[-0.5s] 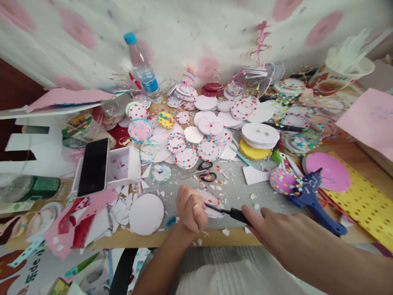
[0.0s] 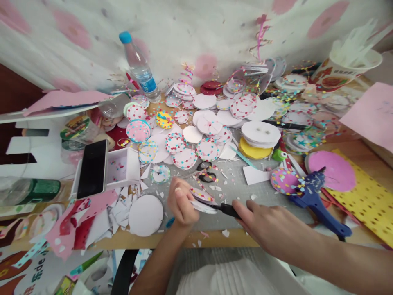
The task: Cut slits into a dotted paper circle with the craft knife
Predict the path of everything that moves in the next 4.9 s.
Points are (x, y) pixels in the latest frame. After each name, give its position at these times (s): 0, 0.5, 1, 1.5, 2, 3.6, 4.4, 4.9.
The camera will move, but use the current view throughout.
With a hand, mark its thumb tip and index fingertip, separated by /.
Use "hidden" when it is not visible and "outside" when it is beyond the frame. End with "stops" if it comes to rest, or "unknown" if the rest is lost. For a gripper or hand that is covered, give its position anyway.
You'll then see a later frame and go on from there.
black craft knife: (232, 211) (244, 218) (244, 217) (237, 216) (231, 217) (251, 194) stops
layered white paper circle with colorful dotted trim: (203, 202) (209, 203) (210, 204) (204, 201) (201, 199) (190, 252) (189, 231) (170, 209)
left hand: (180, 191)/(191, 204) (192, 200)/(200, 210) (195, 202)/(202, 213) (183, 189)/(193, 203) (177, 181)/(189, 196) (172, 247)/(180, 229) (201, 257)/(182, 201) (161, 213)/(179, 190)
right hand: (248, 216)/(239, 214) (290, 236)/(249, 215) (290, 235)/(251, 215) (263, 229)/(246, 221) (258, 229)/(238, 215) (195, 242)/(195, 250) (202, 252)/(187, 218) (233, 242)/(214, 230)

